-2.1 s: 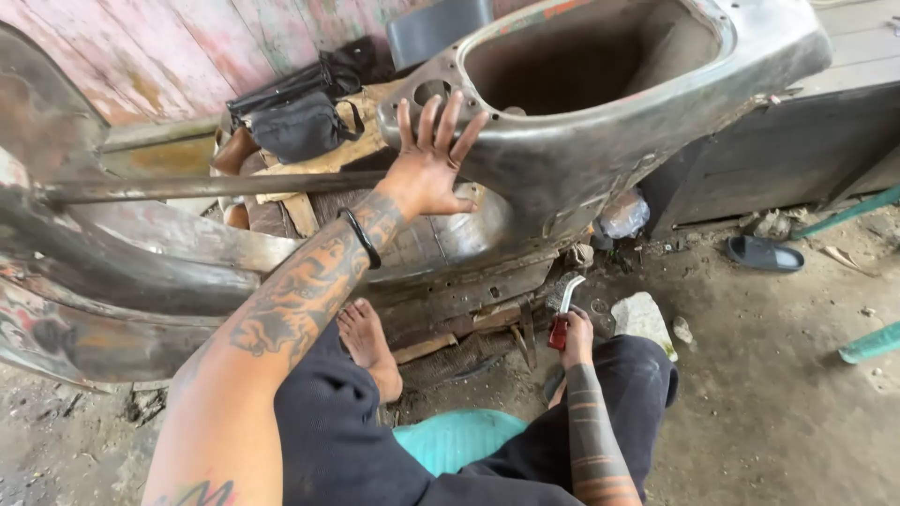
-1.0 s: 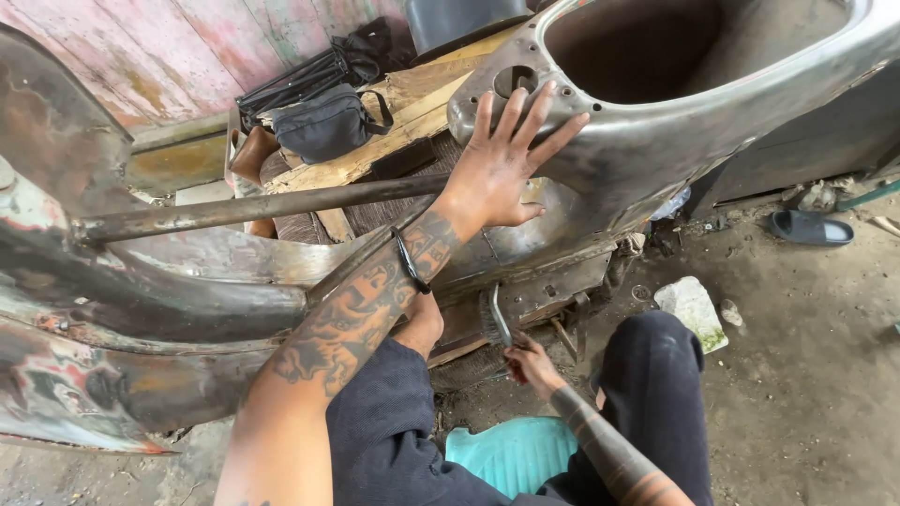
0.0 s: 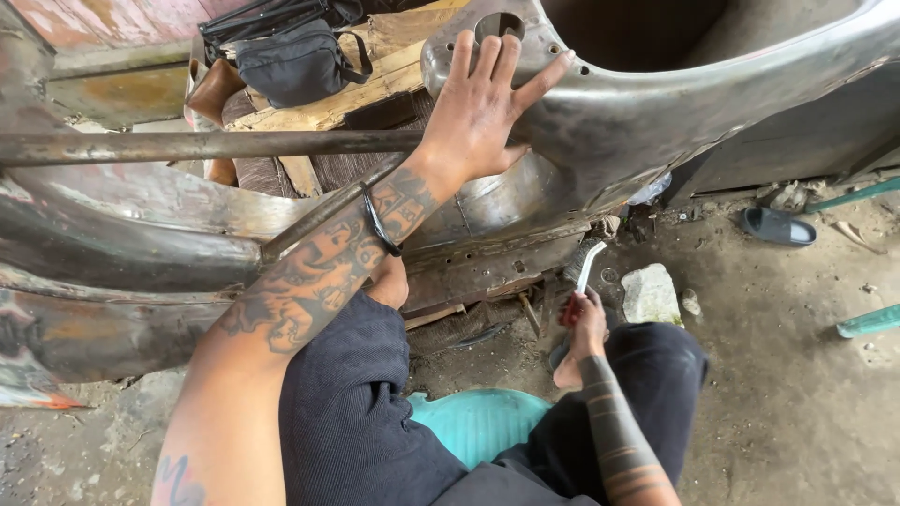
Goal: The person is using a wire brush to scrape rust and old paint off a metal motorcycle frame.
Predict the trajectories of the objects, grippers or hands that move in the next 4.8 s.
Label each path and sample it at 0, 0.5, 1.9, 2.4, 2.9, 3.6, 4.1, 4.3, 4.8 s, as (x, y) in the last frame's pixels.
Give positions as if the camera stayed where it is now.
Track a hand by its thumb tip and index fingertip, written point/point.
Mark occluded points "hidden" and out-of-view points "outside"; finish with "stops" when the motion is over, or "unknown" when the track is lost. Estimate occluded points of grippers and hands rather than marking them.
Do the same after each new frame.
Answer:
red-handled wire brush: (579, 285) (570, 284) (567, 286) (590, 268) (579, 267) (573, 269) (592, 268) (598, 272) (593, 276)
right hand: (580, 297)/(575, 287) (563, 297)/(560, 289) (565, 301)/(561, 298) (577, 283)/(574, 282) (569, 278)/(570, 285) (563, 283)/(561, 288) (587, 280)/(577, 282) (600, 287)/(588, 287) (593, 286)/(585, 290)

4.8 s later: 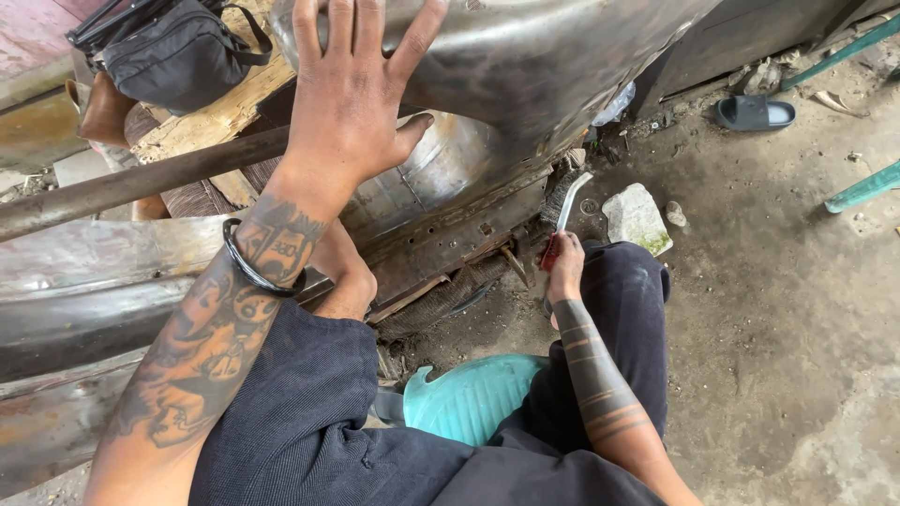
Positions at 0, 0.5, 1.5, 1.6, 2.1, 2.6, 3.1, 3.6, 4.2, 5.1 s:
red-handled wire brush: (561, 222) (548, 217) (528, 221) (525, 225) (537, 220) (539, 218) (539, 218) (536, 220) (526, 224) (535, 219)
right hand: (563, 233)/(555, 239) (542, 231)/(535, 231) (532, 238)/(522, 241) (528, 240)/(519, 243) (537, 233)/(528, 237) (537, 231)/(534, 240) (536, 231)/(538, 245) (529, 234)/(530, 240) (517, 241)/(521, 244) (532, 234)/(528, 234)

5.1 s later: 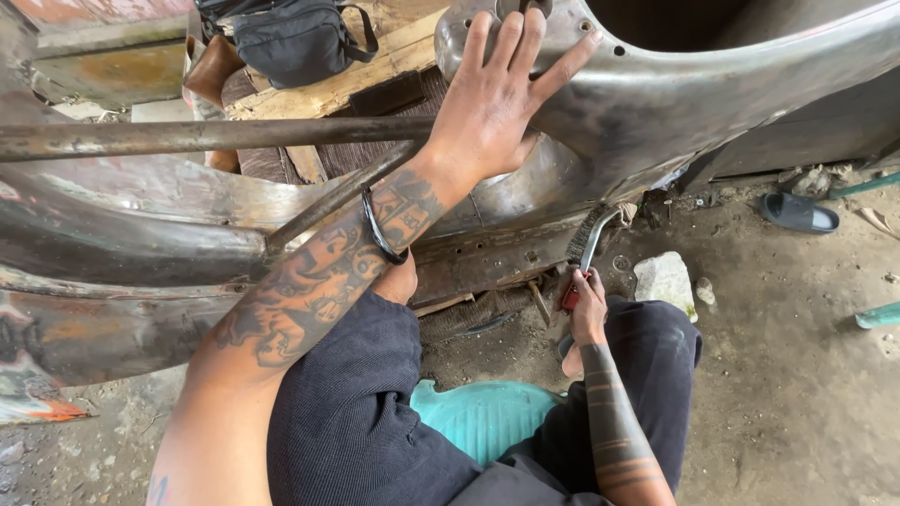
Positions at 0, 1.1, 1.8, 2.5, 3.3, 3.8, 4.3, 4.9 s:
right hand: (579, 272)/(574, 271) (569, 272)/(568, 272) (568, 274)/(571, 269) (555, 277)/(565, 278) (556, 277)/(566, 278) (560, 274)/(559, 277) (561, 274)/(557, 278) (578, 269)/(574, 277)

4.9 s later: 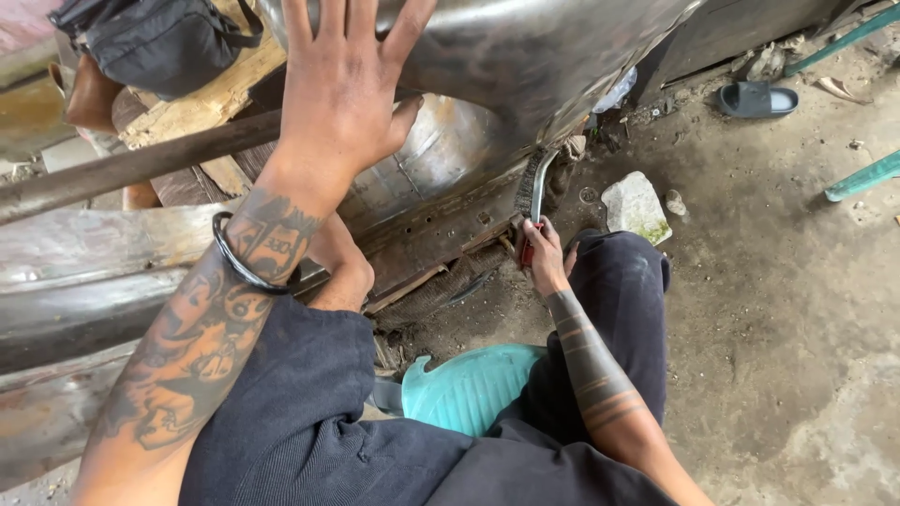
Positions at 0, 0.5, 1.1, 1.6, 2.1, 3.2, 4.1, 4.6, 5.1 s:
right hand: (526, 223)/(525, 232) (533, 222)/(537, 214) (535, 222)/(542, 212) (533, 223)/(532, 221) (535, 220)/(536, 223) (535, 218)/(535, 225) (530, 220)/(528, 227) stops

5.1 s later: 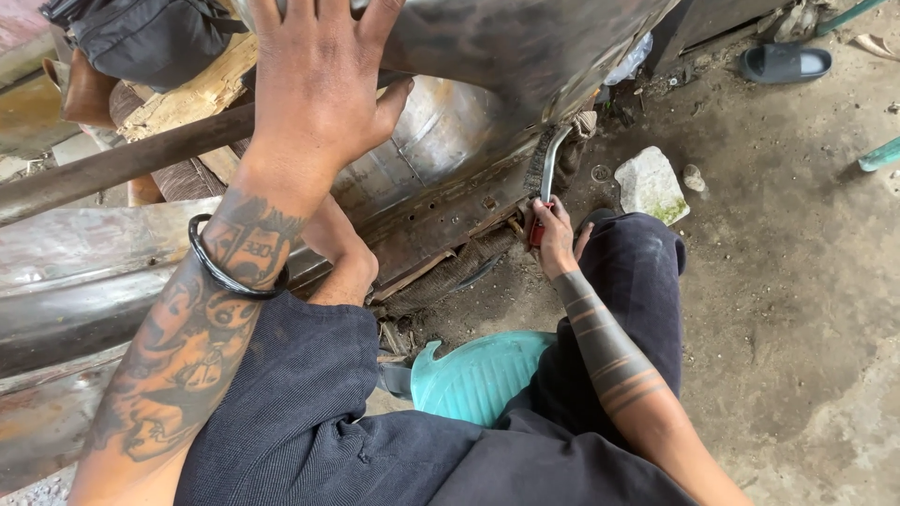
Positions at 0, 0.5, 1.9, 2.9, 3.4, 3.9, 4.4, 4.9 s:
left hand: (409, 71)/outside (409, 71)/outside (408, 70)/outside (310, 182)/(292, 179) (303, 175)/(284, 174) (295, 178)/(283, 177) (301, 182)/(287, 178) (289, 173)/(286, 177)

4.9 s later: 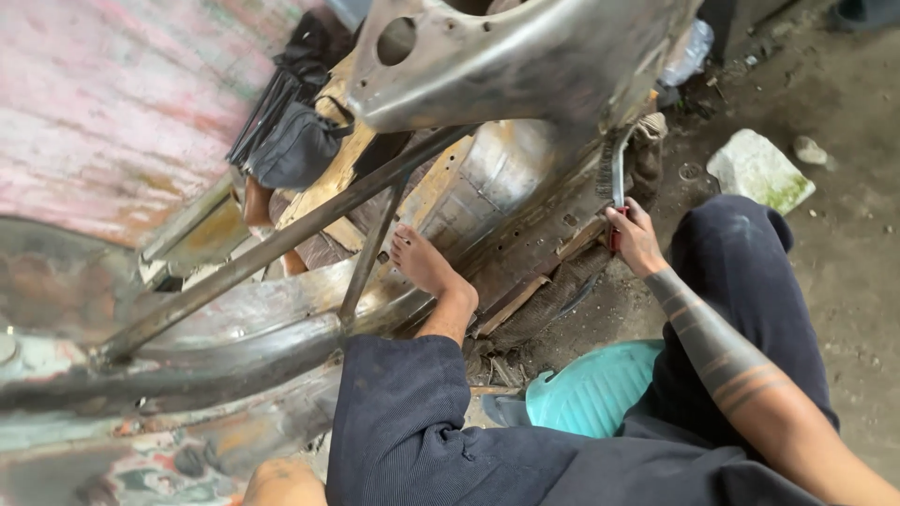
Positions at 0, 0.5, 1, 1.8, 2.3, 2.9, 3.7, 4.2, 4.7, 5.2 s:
left hand: (399, 224)/(396, 230) (387, 226)/(386, 225) (416, 131)/(377, 76) (458, 109)/(398, 68) (458, 110)/(394, 68) (459, 113)/(398, 68) (447, 120)/(396, 64) stops

